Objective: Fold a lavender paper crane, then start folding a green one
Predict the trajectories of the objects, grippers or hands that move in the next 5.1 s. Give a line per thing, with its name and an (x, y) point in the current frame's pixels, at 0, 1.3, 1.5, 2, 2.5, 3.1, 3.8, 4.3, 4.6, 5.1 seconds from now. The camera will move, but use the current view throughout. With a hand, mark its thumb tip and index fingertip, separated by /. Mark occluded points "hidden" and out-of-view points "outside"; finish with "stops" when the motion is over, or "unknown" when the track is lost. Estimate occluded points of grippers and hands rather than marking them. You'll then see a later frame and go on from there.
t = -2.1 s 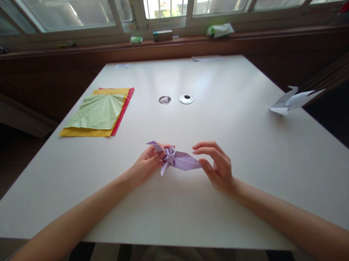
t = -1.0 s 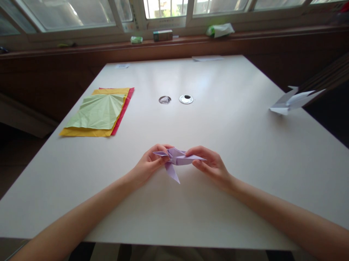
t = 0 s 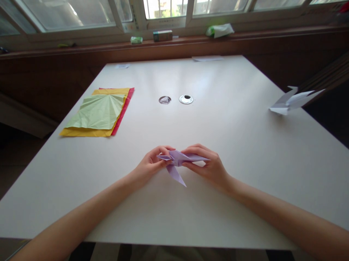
lavender paper crane: (177, 159) (171, 161) (168, 162) (168, 163) (169, 167) (169, 164) stops
left hand: (171, 158)/(168, 160) (167, 156)/(168, 157) (165, 158)/(167, 159) (163, 159)/(163, 163) (165, 165)/(164, 167) (162, 160)/(162, 164) stops
right hand: (184, 163)/(182, 155) (190, 157)/(186, 151) (175, 165)/(177, 156) (179, 138)/(182, 145) (179, 132)/(186, 137) (185, 139)/(177, 140) (183, 144)/(185, 151) (178, 152)/(186, 163) (185, 151)/(178, 156) (180, 151)/(179, 157)

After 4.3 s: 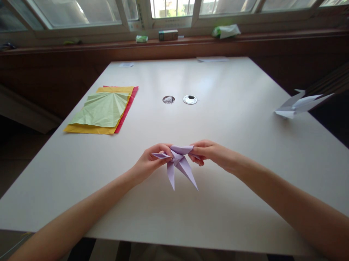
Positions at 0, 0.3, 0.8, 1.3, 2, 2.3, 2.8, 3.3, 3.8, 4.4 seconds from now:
lavender paper crane: (177, 158) (178, 159) (178, 159) (177, 158) (175, 156) (174, 153) (173, 153) (162, 140) (171, 146) (173, 149)
left hand: (171, 157)/(171, 158) (172, 158)/(171, 160) (173, 158)/(172, 160) (171, 156)/(172, 158) (171, 155)/(171, 156) (170, 152)/(170, 154) (169, 150)/(168, 153) (158, 139)/(160, 134) (166, 145)/(166, 147) (168, 150)/(168, 150)
right hand: (187, 150)/(195, 161) (193, 149)/(186, 154) (189, 149)/(187, 155) (193, 149)/(183, 152) (187, 156)/(189, 155) (188, 151)/(189, 157) (188, 154)/(200, 159) (190, 136)/(192, 164) (180, 156)/(167, 169) (178, 164)/(172, 163)

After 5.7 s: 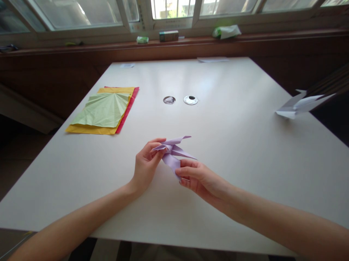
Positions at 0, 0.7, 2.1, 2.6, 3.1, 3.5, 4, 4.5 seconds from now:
left hand: (166, 149)/(167, 147) (164, 146)/(167, 143) (165, 146)/(166, 143) (164, 146)/(166, 143) (164, 147)/(164, 142) (166, 151)/(166, 145) (164, 148)/(166, 144) (161, 147)/(161, 142)
right hand: (176, 171)/(174, 168) (184, 162)/(176, 163) (178, 159)/(180, 160) (180, 157)/(180, 157) (179, 158)/(174, 160) (175, 163)/(175, 167) (178, 161)/(177, 164) (178, 161)/(171, 161)

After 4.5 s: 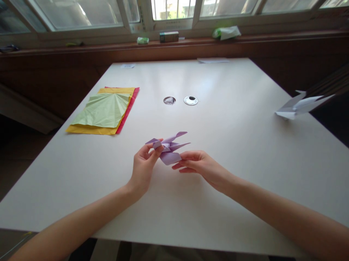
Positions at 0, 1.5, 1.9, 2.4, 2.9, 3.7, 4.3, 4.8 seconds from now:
lavender paper crane: (168, 148) (172, 150) (173, 152) (173, 152) (173, 153) (171, 149) (174, 153) (179, 160)
left hand: (162, 146)/(162, 141) (165, 148)/(168, 145) (167, 149)/(170, 148) (167, 149)/(171, 148) (168, 150)/(172, 150) (166, 148)/(168, 144) (167, 153)/(168, 151) (172, 160)/(172, 161)
right hand: (178, 161)/(171, 161) (188, 155)/(184, 159) (191, 162)/(186, 168) (192, 159)/(186, 166) (193, 159)/(187, 166) (187, 150)/(187, 142) (179, 159)/(170, 169) (176, 165)/(175, 171)

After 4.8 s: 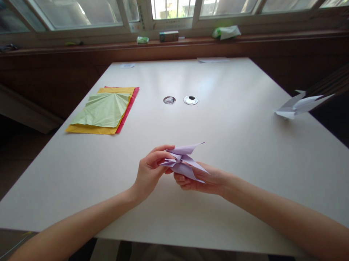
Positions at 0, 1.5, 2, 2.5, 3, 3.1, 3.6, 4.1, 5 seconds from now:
lavender paper crane: (181, 160) (183, 162) (175, 151) (170, 148) (172, 150) (172, 151) (175, 153) (174, 153) (176, 158)
left hand: (173, 160)/(174, 161) (175, 162)/(176, 162) (168, 151)/(169, 147) (165, 149)/(165, 145) (167, 150)/(166, 148) (167, 149)/(166, 147) (168, 148)/(171, 148) (171, 150)/(172, 149) (175, 154)/(179, 151)
right hand: (178, 166)/(176, 171) (175, 165)/(180, 174) (182, 162)/(177, 159) (187, 145)/(186, 158) (182, 163)/(181, 162) (184, 163)/(182, 162) (194, 154)/(190, 160) (189, 157)/(185, 159) (196, 154)/(193, 163)

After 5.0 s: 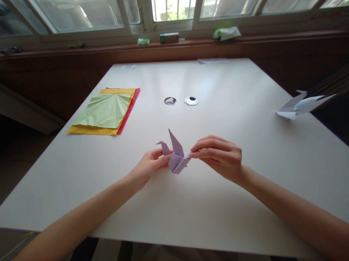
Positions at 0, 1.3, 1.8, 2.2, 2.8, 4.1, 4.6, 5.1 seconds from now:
lavender paper crane: (176, 157) (176, 152) (176, 150) (176, 153) (178, 160) (178, 159) (176, 155) (177, 154)
left hand: (174, 153)/(179, 151) (171, 152)/(171, 153) (168, 147)/(168, 146) (169, 149)/(170, 148) (174, 156)/(175, 157) (172, 156)/(174, 158) (170, 154)/(172, 155) (171, 153)/(172, 151)
right hand: (194, 153)/(192, 161) (187, 153)/(185, 155) (189, 150)/(189, 151) (189, 156)/(188, 157) (199, 140)/(191, 134) (189, 148)/(191, 152) (192, 148)/(190, 149) (186, 153)/(186, 156)

